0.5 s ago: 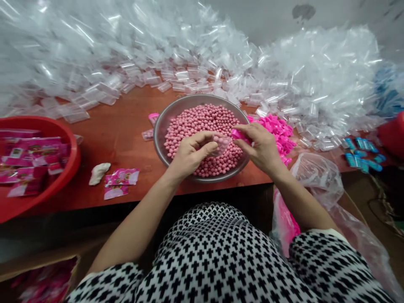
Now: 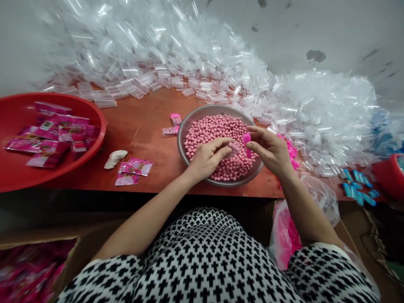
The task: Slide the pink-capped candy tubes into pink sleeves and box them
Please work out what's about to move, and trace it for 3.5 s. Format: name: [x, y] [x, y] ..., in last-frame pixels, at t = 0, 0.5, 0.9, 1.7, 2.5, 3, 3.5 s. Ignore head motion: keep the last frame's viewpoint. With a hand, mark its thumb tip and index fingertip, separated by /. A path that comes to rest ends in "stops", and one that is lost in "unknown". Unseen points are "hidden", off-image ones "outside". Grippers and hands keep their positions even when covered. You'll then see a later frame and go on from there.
clear plastic candy tube: [232, 148] [231, 154] [230, 154] [222, 146] [231, 156] [188, 112] hidden
pink plastic cap: [247, 141] [236, 153] [234, 151] [226, 139] [236, 152] [192, 102] hidden
left hand: [233, 148]/[237, 142] [230, 156]/[237, 149] [228, 157]/[235, 149] [221, 145]/[225, 136] [228, 154]/[234, 148] [189, 112]/[191, 100] [210, 121]/[208, 107]
right hand: [245, 146]/[243, 131] [239, 158]/[233, 150] [236, 156]/[231, 154] [239, 157]/[238, 134] [234, 147]/[231, 151] [271, 118]/[266, 119] [269, 130]/[271, 128]

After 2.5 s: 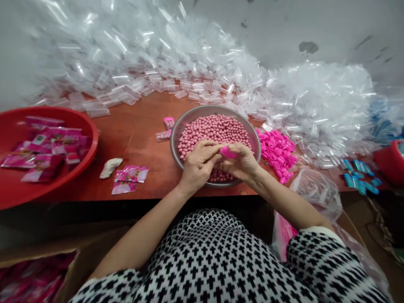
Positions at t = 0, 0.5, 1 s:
clear plastic candy tube: [224, 157] [177, 115] hidden
pink plastic cap: [228, 151] [179, 104] hidden
left hand: [220, 154]/[227, 148] [178, 115]/[179, 103] [200, 122]/[197, 108]
right hand: [226, 147]/[223, 151] [264, 114]/[260, 115] [264, 126]/[266, 124]

